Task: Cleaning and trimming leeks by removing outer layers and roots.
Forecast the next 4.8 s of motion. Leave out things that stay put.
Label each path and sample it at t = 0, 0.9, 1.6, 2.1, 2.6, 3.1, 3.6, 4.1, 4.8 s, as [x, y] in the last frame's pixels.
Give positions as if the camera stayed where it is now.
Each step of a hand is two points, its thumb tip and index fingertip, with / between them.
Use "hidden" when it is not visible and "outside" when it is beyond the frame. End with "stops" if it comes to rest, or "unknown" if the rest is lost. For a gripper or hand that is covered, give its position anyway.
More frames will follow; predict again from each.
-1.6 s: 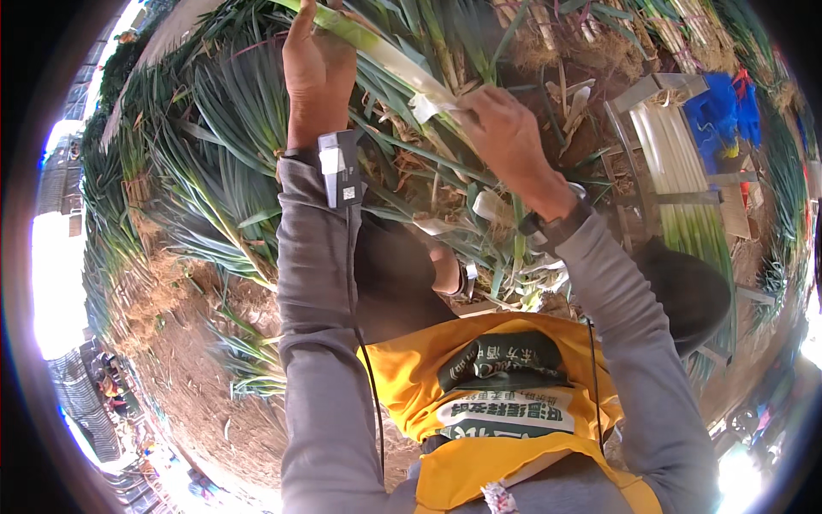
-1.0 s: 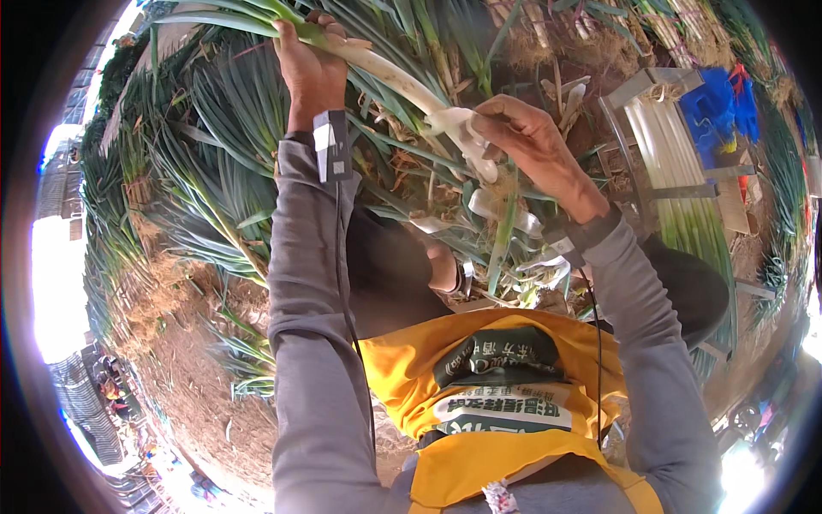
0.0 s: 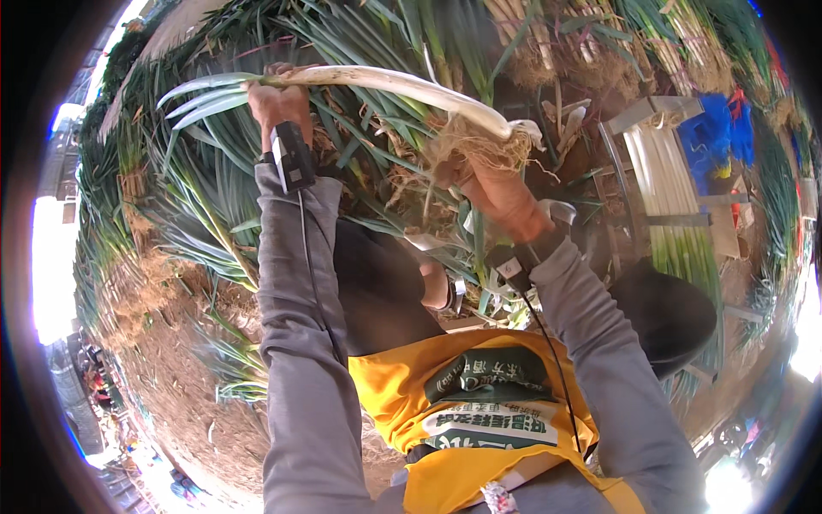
long leek with white stalk and green leaves: [353, 76] [334, 93] [442, 81] [432, 94] [432, 95] [455, 97] [443, 79] [445, 78] [421, 88]
left hand: [245, 75]/[268, 68] [215, 81]/[233, 80] [404, 10]/[437, 8] [395, 8]/[444, 0] [392, 8]/[440, 2] [425, 11]/[447, 4] [430, 26]/outside [418, 75]/[437, 42] outside
right hand: [455, 157]/[447, 149] [500, 230]/[496, 217] [441, 63]/[448, 42] [435, 94]/[442, 70] [438, 71]/[442, 53] [474, 80]/[483, 68] [455, 67]/[461, 49] [475, 70]/[472, 51] [524, 119]/[525, 106]

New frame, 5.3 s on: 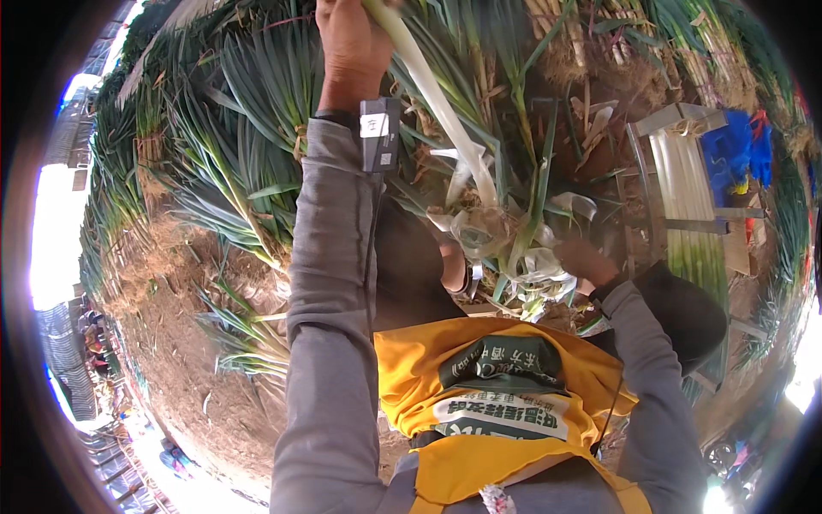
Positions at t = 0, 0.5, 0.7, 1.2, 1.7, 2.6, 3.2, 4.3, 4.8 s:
long leek with white stalk and green leaves: [408, 51] [365, 74] [344, 74] [366, 71] [363, 68] [368, 67] [374, 64] [361, 64] [351, 67]
left hand: outside outside [269, 15]/[279, 8] outside outside [309, 4]/[302, 1] [308, 3]/outside [267, 18]/[295, 4] [251, 18]/[283, 7]
right hand: [559, 257]/[559, 252] [502, 216]/[505, 210] [526, 259]/[530, 254] [484, 172]/[485, 171] [542, 204]/[543, 202] [482, 178]/[478, 168] [500, 162]/[499, 153] [490, 165]/[495, 166] [477, 172]/[477, 184]

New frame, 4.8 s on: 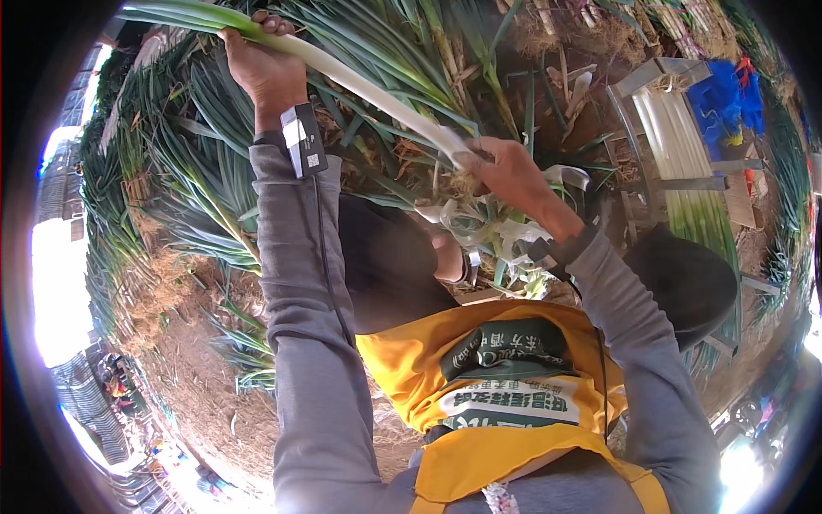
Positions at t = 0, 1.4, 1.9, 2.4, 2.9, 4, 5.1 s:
long leek with white stalk and green leaves: [324, 64] [315, 67] [316, 60] [342, 74] [333, 36] [379, 38] [345, 45]
left hand: [220, 33]/[249, 17] [201, 51]/[233, 31] [216, 54]/[254, 32] [263, 55]/[289, 55] [241, 45]/[261, 35] outside [238, 14]/outside
right hand: [468, 153]/[470, 166] [473, 158]/[467, 172] [462, 178]/[472, 177] [531, 232]/[528, 245] [599, 202]/[592, 177] [494, 77]/[498, 70] [481, 158]/[487, 145]

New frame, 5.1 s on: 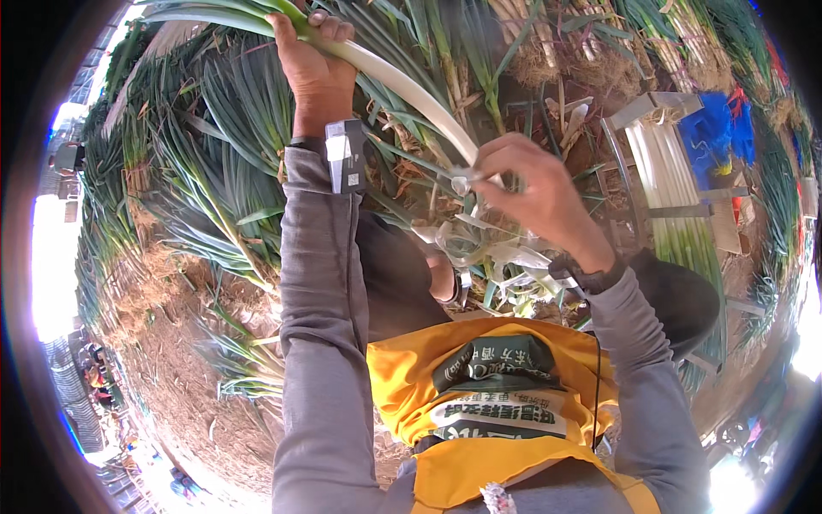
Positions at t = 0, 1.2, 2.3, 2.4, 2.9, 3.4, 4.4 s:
long leek with white stalk and green leaves: [370, 64] [359, 69] [377, 59] [366, 64] [427, 44] [731, 99] [685, 234]
left hand: [269, 18]/outside [248, 56]/[276, 45] [313, 3]/outside [307, 7]/[308, 5] [363, 12]/[382, 10] [530, 64]/[539, 73] [661, 154]/[658, 147]
right hand: [486, 181]/[492, 170] [485, 168]/[495, 160] [476, 185]/[481, 176] [473, 244]/[470, 231] [503, 105]/[490, 111] [686, 80]/[686, 70] [684, 248]/[686, 245]

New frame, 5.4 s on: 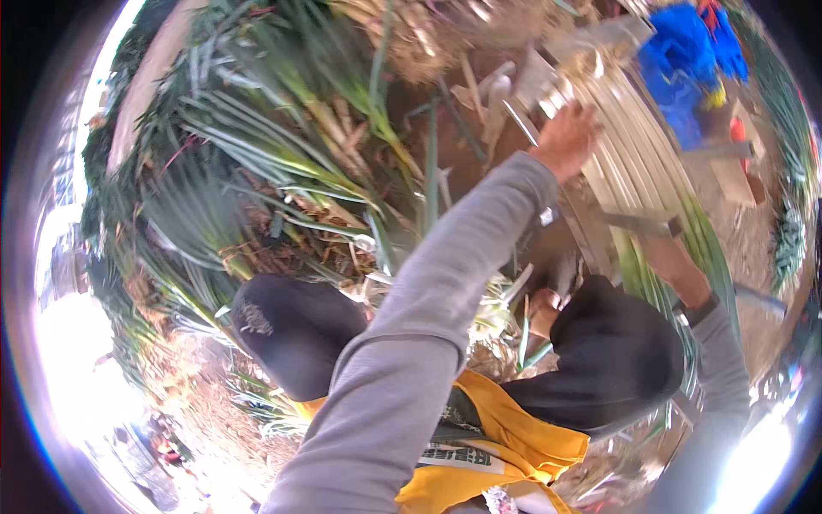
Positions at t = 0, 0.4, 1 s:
left hand: [586, 128]/[581, 115] [442, 215]/[445, 191] [331, 352]/[343, 322]
right hand: [625, 237]/[617, 215] [717, 176]/[715, 151] [344, 160]/[358, 146]

